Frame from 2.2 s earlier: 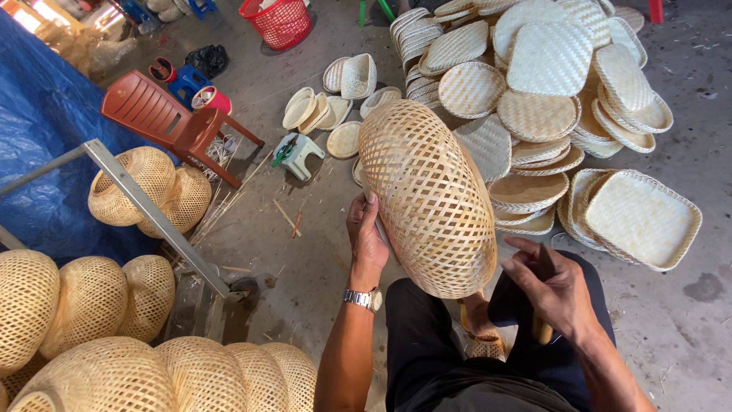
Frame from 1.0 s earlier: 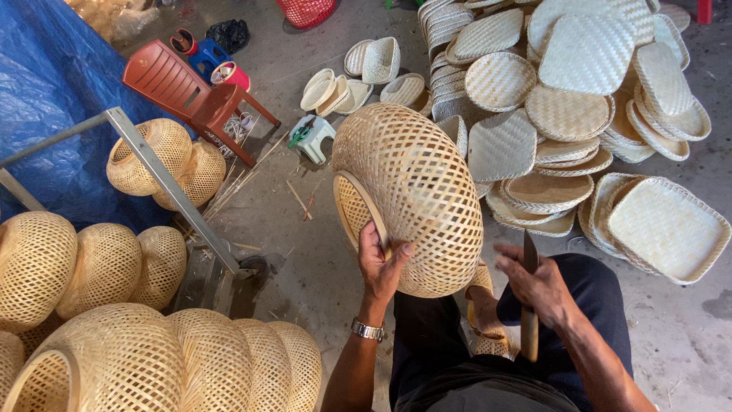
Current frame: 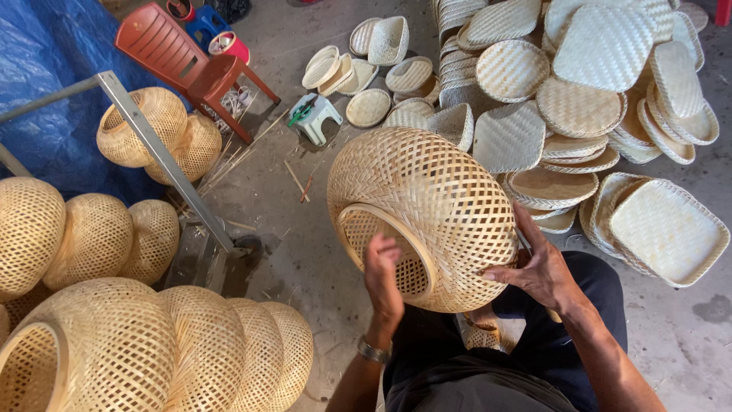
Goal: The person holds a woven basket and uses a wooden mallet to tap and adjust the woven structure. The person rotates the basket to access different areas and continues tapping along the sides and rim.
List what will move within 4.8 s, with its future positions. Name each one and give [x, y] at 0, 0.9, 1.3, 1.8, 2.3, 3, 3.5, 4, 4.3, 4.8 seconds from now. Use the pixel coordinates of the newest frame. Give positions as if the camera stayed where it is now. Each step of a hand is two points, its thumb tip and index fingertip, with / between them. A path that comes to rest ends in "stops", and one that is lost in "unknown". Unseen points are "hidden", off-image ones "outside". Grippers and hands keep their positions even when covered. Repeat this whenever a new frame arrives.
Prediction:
round woven bamboo basket: [421, 219] [423, 179] [402, 178] [393, 187] [398, 195] [410, 200] [400, 185] [389, 163] [393, 160] [399, 167]
knife with wooden handle: [535, 270] [541, 323] [533, 326] [536, 324] [533, 309] [546, 264] [540, 249] [553, 251] [555, 252] [560, 246]
left hand: [387, 259]/[382, 234] [402, 195]/[397, 170] [448, 224]/[429, 208] [465, 252]/[437, 230] [462, 266]/[441, 255] [459, 290]/[450, 276] [430, 296]/[431, 270] [430, 295]/[425, 270] [429, 288]/[426, 261] [414, 287]/[424, 265]
right hand: [486, 277]/[513, 201] [535, 285]/[524, 280] [527, 294]/[511, 290] [528, 295]/[516, 291] [520, 278]/[511, 274] [513, 249]/[534, 213] [497, 247]/[521, 195] [504, 246]/[538, 193] [509, 240]/[539, 192] [524, 232]/[546, 189]

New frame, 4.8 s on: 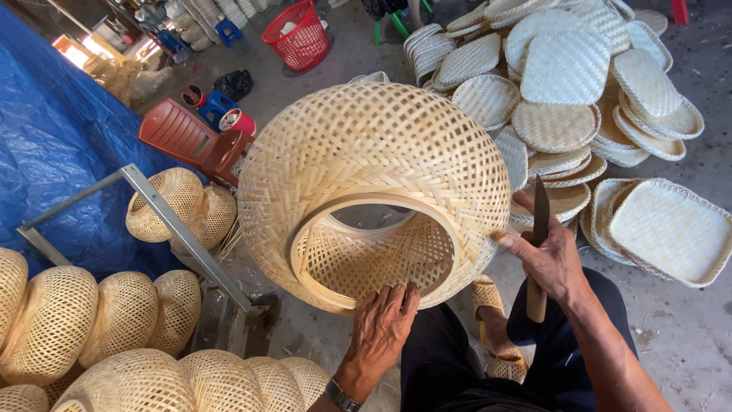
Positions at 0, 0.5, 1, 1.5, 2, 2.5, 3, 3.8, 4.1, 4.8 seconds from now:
round woven bamboo basket: [374, 197] [389, 195] [395, 200] [394, 203] [413, 240] [418, 256] [399, 198] [394, 180] [390, 185] [387, 187]
knife with wooden handle: [539, 248] [527, 262] [541, 255] [541, 202] [535, 245] [529, 259] [546, 258] [537, 254] [516, 261] [493, 280]
left hand: [405, 308]/[411, 285] [412, 308]/[414, 290] [411, 311]/[416, 297] [405, 317]/[411, 301] [416, 343]/[413, 319] [388, 284]/[398, 263] [448, 257]/[423, 224] [461, 246]/[434, 201] [403, 210]/[416, 221] [443, 221]/[432, 208]
right hand: [500, 240]/[518, 196] [488, 248]/[506, 200] [500, 241]/[534, 196] [488, 236]/[542, 172] [488, 252]/[497, 203] [482, 261]/[497, 210] [496, 279]/[525, 197] [497, 263]/[518, 198] [484, 268]/[509, 199] [462, 285]/[476, 252]

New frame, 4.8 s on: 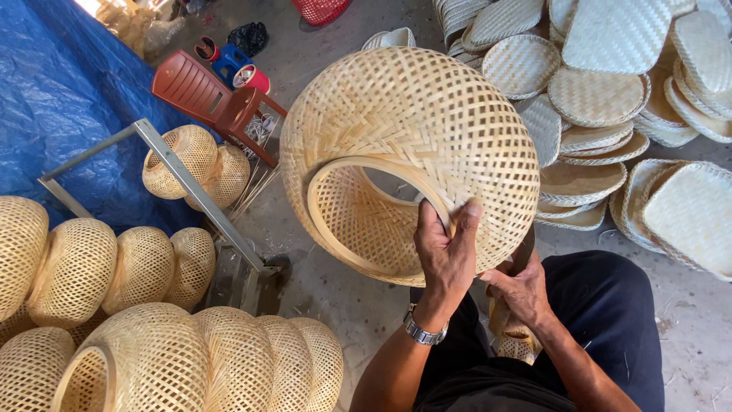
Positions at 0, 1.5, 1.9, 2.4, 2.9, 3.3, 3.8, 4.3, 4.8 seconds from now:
round woven bamboo basket: [409, 166] [375, 190] [366, 190] [420, 212] [428, 212] [432, 178] [430, 159] [427, 163] [441, 168]
knife with wooden handle: [515, 269] [542, 229] [549, 251] [535, 248] [517, 278] [514, 287] [512, 291] [507, 298] [549, 300]
left hand: [471, 206]/[458, 192] [463, 237]/[446, 214] [462, 251]/[448, 233] [441, 258]/[445, 226] [430, 202]/[435, 211] [451, 207]/[450, 219] [472, 232]/[463, 234] [481, 235]/[461, 247] [364, 200]/[383, 215]
right hand: [481, 272]/[498, 239] [523, 235]/[519, 209] [499, 240]/[500, 223] [501, 238]/[508, 229] [485, 258]/[503, 235] [492, 272]/[507, 243] [493, 273]/[503, 249] [494, 274]/[499, 255] [550, 256]/[531, 254]

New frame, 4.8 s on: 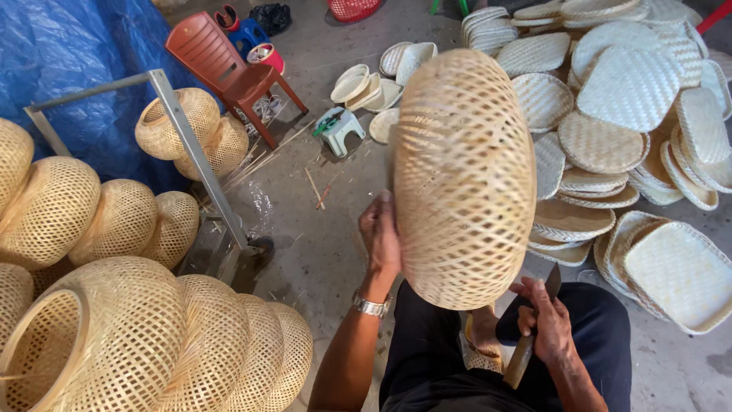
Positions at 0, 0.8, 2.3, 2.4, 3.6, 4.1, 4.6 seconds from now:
round woven bamboo basket: [463, 180] [417, 208] [473, 233] [471, 235] [477, 232] [484, 227] [482, 225]
knife with wooden handle: [533, 326] [530, 339] [576, 317] [574, 316] stops
left hand: [383, 195]/[397, 214] [349, 245]/[367, 242] [375, 248]/[393, 242] [375, 249]/[393, 244] [361, 260]/[385, 248] [364, 255]/[386, 243] [365, 255]/[385, 243]
right hand: [541, 284]/[521, 280] [568, 287]/[532, 292] [549, 282]/[587, 257] [543, 281]/[589, 258] [542, 290]/[588, 256] [552, 282]/[586, 265] [551, 279]/[592, 265]

